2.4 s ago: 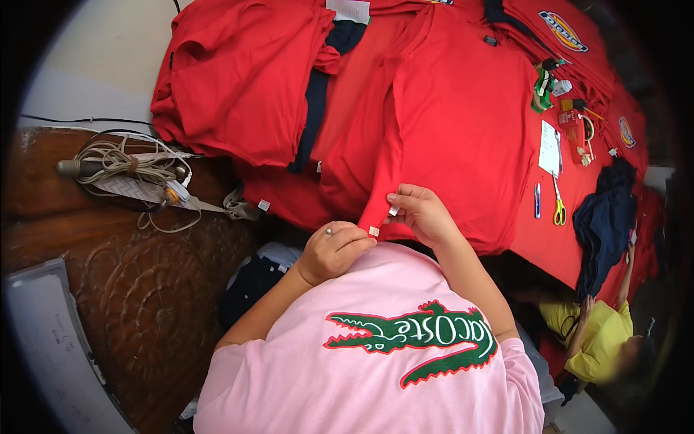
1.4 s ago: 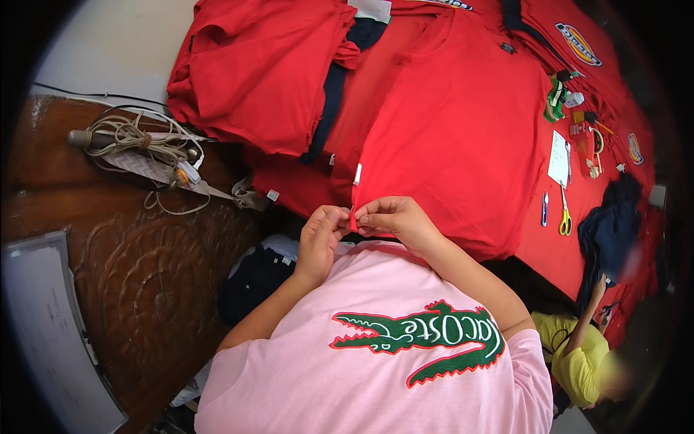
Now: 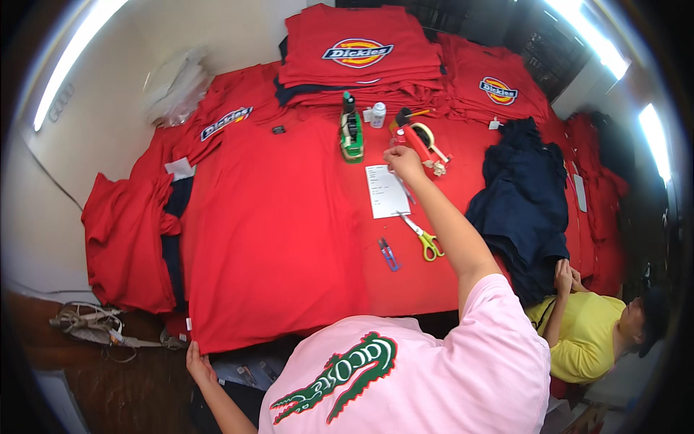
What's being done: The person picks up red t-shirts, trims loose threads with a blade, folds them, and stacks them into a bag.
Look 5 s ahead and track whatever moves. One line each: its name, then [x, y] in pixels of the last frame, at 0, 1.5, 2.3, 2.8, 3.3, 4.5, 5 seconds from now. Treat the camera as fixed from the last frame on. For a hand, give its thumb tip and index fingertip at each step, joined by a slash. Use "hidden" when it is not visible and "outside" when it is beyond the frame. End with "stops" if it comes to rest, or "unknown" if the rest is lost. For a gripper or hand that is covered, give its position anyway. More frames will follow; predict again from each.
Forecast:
left hand: [193, 343]/[192, 339] [199, 336]/[196, 334] [192, 335]/[190, 332] [200, 317]/[196, 315] [188, 310]/[194, 313] [193, 308]/[198, 311] [203, 308]/[205, 302]
right hand: [387, 155]/[386, 155] [460, 163]/[462, 153] [451, 164]/[455, 161] [362, 251]/[372, 233] [348, 307]/[357, 292] [306, 340]/[311, 339] [323, 247]/[337, 253]

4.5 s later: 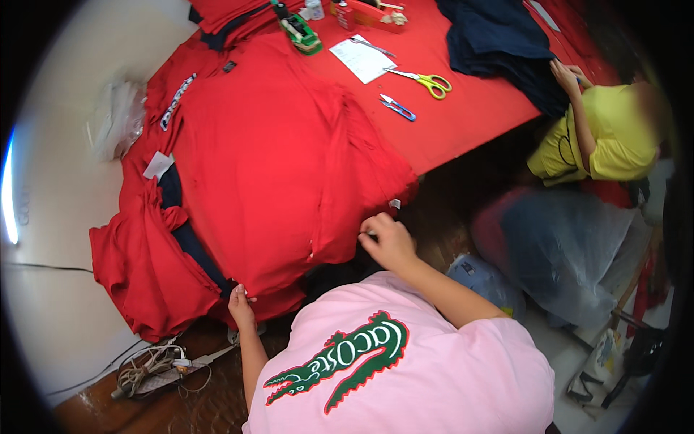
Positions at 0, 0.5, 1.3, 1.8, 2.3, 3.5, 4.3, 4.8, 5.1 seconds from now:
red t-shirt: [271, 163] [264, 162] [256, 175] [267, 184] [269, 187] [282, 157] [251, 169] [225, 163] [245, 149]
small piece of masking tape: hidden hidden hidden hidden [294, 183] [217, 16] [190, 215] [237, 218] [261, 151]
left hand: [239, 285]/[245, 285] [248, 277]/[247, 272] [263, 286]/[261, 282] [249, 283]/[251, 279] [262, 282]/[263, 280] [273, 293]/[272, 289] [265, 284]/[260, 292] [270, 271]/[270, 269] [268, 273]/[259, 273]
right hand: [364, 237]/[368, 233] [328, 135]/[345, 134] [237, 208]/[232, 194] [326, 118]/[335, 104] [316, 222]/[328, 203] [230, 48]/[211, 29] [228, 214]/[202, 229] [281, 228]/[267, 234] [302, 174]/[290, 177]

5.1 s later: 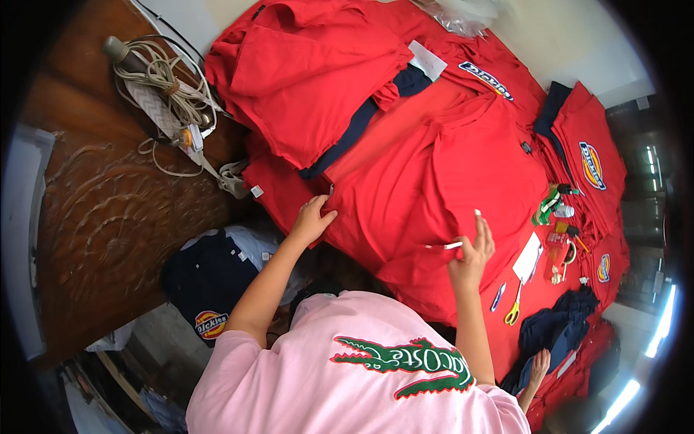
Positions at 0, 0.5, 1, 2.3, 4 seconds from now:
red t-shirt: [477, 195] [486, 213] [476, 219] [487, 225] [470, 189]
red t-shirt: [374, 206] [391, 196] [382, 200] [406, 191] [383, 227]
small piece of masking tape: [477, 213] [503, 282] [495, 283] [529, 288] hidden
left hand: [335, 212]/[328, 198] [324, 212]/[319, 208] [317, 206]/[317, 206] [290, 210]/[299, 201] [371, 275]/[374, 267]
right hand: [460, 252]/[459, 245] [488, 296]/[493, 291] [478, 299]/[485, 288] [505, 303]/[509, 300] [327, 309]/[332, 289]

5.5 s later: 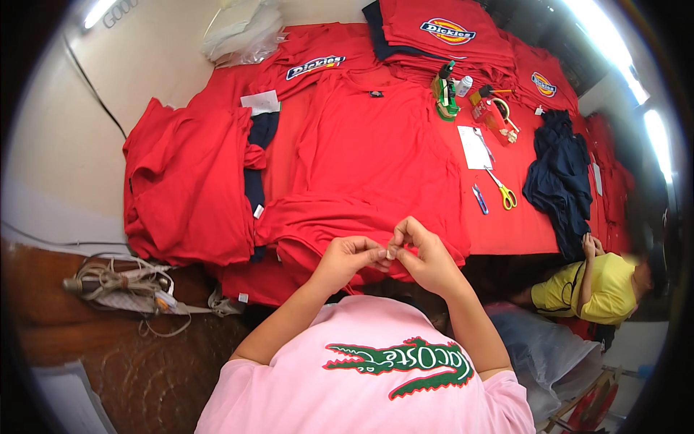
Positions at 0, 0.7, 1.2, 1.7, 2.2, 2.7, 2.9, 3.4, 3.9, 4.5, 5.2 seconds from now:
red t-shirt: [352, 222] [352, 222] [352, 222] [353, 223] [352, 231] [407, 231] [464, 85] [387, 135] [366, 164] [363, 161] [382, 137]
small piece of masking tape: [390, 253] [365, 242] [358, 243] [311, 275] [281, 272] [224, 274] [262, 278] [301, 281] [316, 282] [273, 237] hidden
left hand: [380, 251]/[387, 252] [361, 242]/[358, 245] [357, 237]/[359, 229] [336, 250]/[341, 239] [300, 245]/[308, 234] [334, 243]/[355, 205] outside [307, 217]/[317, 207] [307, 251]/[302, 246] [290, 195]/[292, 198] [281, 143]/[290, 139]
right hand: [398, 249]/[401, 243] [379, 238]/[379, 221] [360, 242]/[362, 240] [342, 243]/[344, 228] [343, 250]/[343, 244] [596, 193]/[590, 183] unknown

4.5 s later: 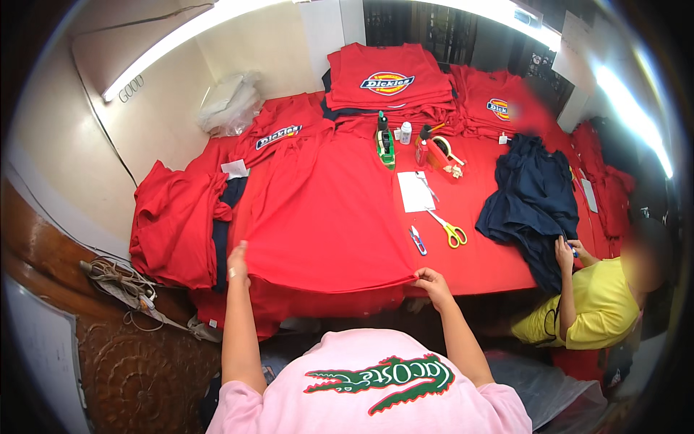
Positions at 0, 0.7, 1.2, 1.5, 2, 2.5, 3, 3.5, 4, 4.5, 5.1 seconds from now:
red t-shirt: [325, 217] [337, 194] [325, 150] [332, 217] [333, 224] [332, 220] [327, 216] [319, 230] [326, 228] [330, 232] [330, 224]
small piece of masking tape: [232, 272] hidden hidden hidden hidden hidden hidden [216, 300] [246, 268] [280, 234] [290, 155]
left hand: [244, 241]/[250, 244] [232, 201]/[242, 198] [206, 207]/[215, 198] [241, 263]/[243, 257] [236, 253]/[249, 253] [240, 259]/[248, 255] [242, 259]/[254, 258] [234, 287]/[234, 287] [289, 189]/[282, 173] [302, 218]/[304, 206] [301, 132]/[292, 117]
right hand: [415, 284]/[415, 278] [432, 187]/[428, 188] [446, 176]/[434, 174] [403, 269]/[402, 265] [397, 272]/[396, 268] [401, 276]/[400, 270] [408, 276]/[407, 271] [399, 318]/[393, 314] [388, 318]/[384, 318] stops

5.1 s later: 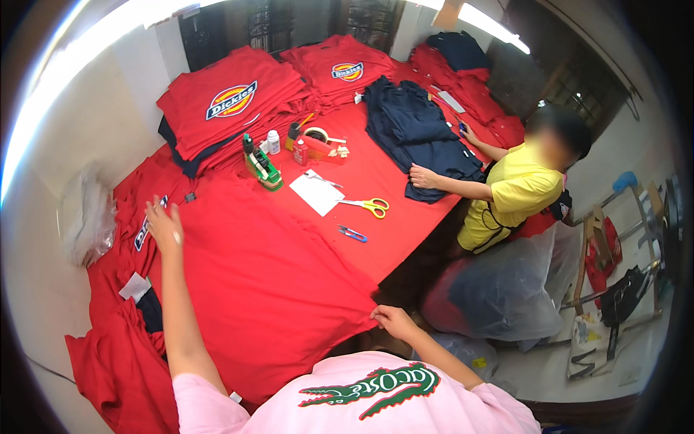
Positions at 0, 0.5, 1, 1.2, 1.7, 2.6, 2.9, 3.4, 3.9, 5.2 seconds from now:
red t-shirt: [260, 277] [258, 276] [271, 282] [276, 287] [275, 291] [249, 298] [255, 296] [258, 309] [243, 303] [160, 198]
small piece of masking tape: [177, 238] [224, 300] [280, 356] [287, 361] hidden hidden [353, 350] [305, 407] [276, 416] [94, 424]
right hand: [376, 317]/[373, 318] [373, 319]/[367, 318] [380, 320]/[373, 323] [380, 320]/[375, 324] [372, 327]/[369, 331] [589, 357]/[583, 364] [569, 352]/[558, 340] [521, 351]/[512, 363] [304, 334]/[303, 333] [283, 68]/[267, 58]

